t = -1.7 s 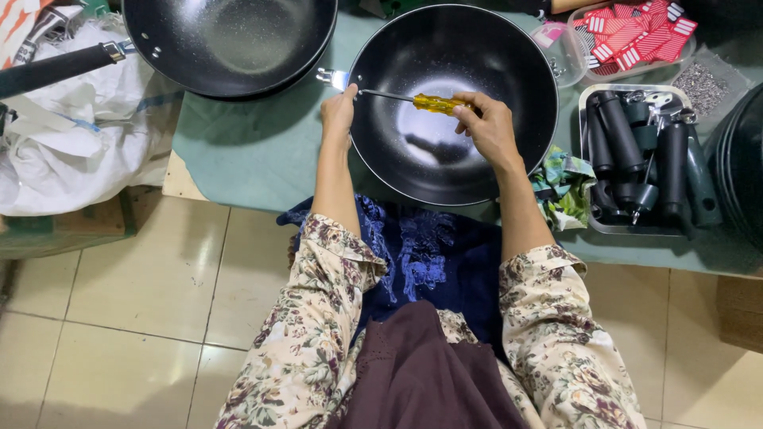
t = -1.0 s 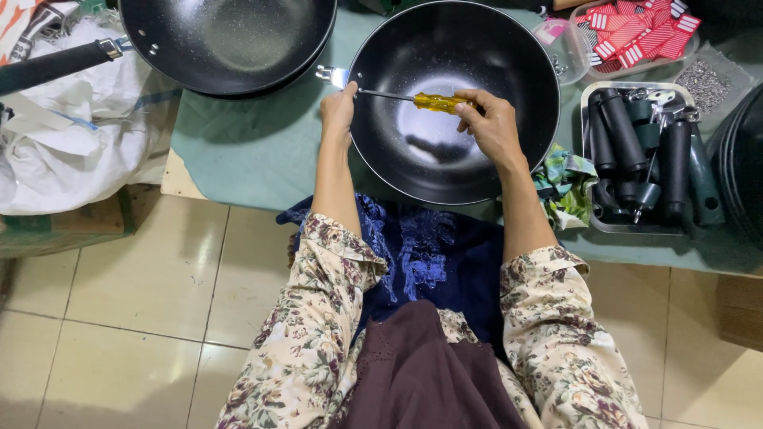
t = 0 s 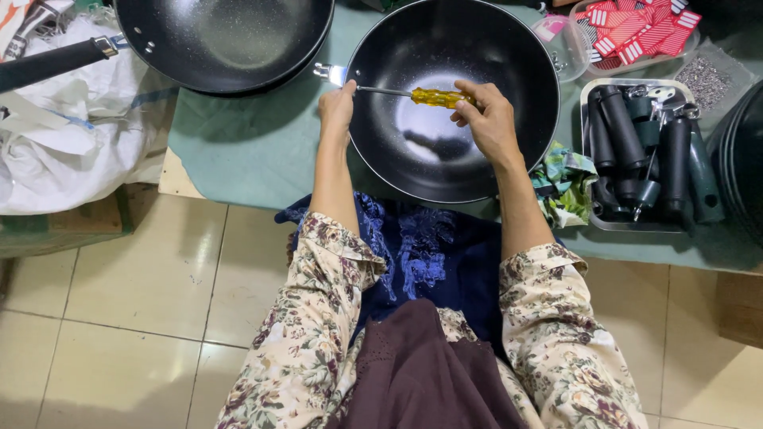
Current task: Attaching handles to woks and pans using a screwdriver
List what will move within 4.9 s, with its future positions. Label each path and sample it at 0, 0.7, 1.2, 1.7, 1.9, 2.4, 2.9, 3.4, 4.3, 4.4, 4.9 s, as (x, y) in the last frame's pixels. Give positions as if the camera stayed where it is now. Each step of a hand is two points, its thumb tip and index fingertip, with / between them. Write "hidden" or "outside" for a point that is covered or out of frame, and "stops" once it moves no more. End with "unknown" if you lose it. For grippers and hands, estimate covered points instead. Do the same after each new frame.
yellow-handled screwdriver: (427, 97) (428, 93) (424, 96) (423, 98) (423, 97) (423, 97) (423, 101) (427, 106) (578, 165) (580, 170) (544, 171)
left hand: (355, 83)/(351, 92) (347, 83)/(347, 106) (346, 87)/(348, 104) (345, 86)/(349, 96) (345, 86)/(350, 99) (344, 88)/(343, 108) (347, 88)/(348, 93) (354, 90)/(342, 91) (578, 194)/(587, 175) (580, 197)/(588, 172) (553, 200)/(555, 180)
right hand: (459, 102)/(456, 83) (466, 96)/(463, 81) (460, 97)/(456, 83) (460, 99)/(454, 85) (461, 105)/(455, 82) (462, 97)/(458, 83) (459, 102)/(456, 88) (466, 107)/(465, 93) (602, 200)/(607, 195) (601, 203)/(606, 200) (550, 205)/(550, 197)

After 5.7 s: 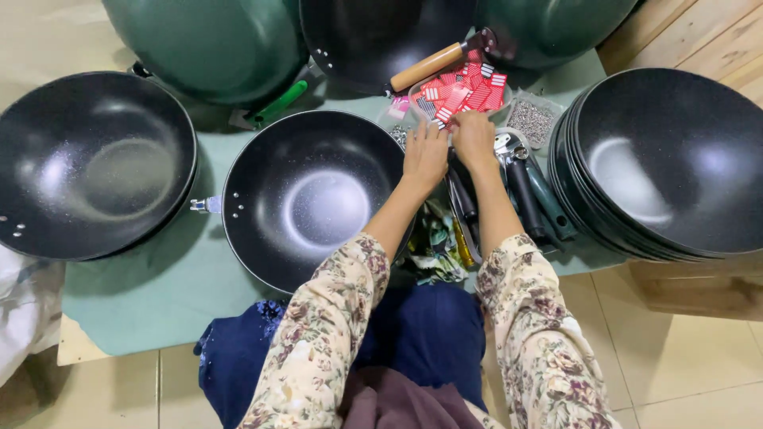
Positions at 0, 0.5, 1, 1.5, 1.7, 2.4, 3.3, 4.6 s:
black wok with metal bracket: (318, 201) (318, 201) (318, 201) (342, 196) (341, 197) (334, 214) (304, 194) (290, 180)
left hand: (443, 145)/(445, 134) (437, 142)/(436, 135) (453, 172)/(451, 149) (426, 213)/(425, 189) (424, 232)/(422, 217) (338, 290)/(338, 296) (247, 195)/(248, 193) (472, 200)/(477, 186)
right hand: (453, 127)/(451, 121) (446, 128)/(445, 120) (455, 146)/(455, 140) (420, 154)/(421, 141) (427, 163)/(424, 146) (419, 173)/(422, 165) (363, 256)/(364, 249) (474, 203)/(480, 180)

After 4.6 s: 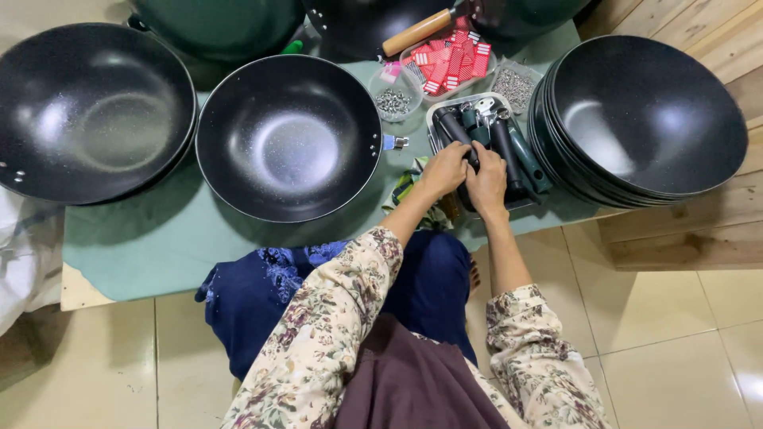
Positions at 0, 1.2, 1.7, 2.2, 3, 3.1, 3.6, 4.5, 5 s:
black pan handle: (460, 139) (448, 166) (450, 149) (446, 143) (439, 139) (438, 142) (436, 157) stops
dark green pan handle: (528, 158) (528, 158) (528, 158) (528, 158) (528, 158) (528, 158) (528, 158) (528, 158) (526, 129)
left hand: (466, 160)/(471, 148) (419, 171)/(419, 156) (406, 147)/(407, 151) (402, 141)/(412, 147) (402, 140)/(410, 146) (405, 141)/(412, 149) (430, 148)/(431, 162) stops
right hand: (467, 164)/(474, 141) (477, 174)/(476, 158) (484, 153)/(486, 144) (482, 137)/(483, 130) (467, 137)/(474, 125) (464, 139)/(472, 129) (476, 158)/(474, 150) (487, 147)/(489, 148) (508, 111)/(515, 111)

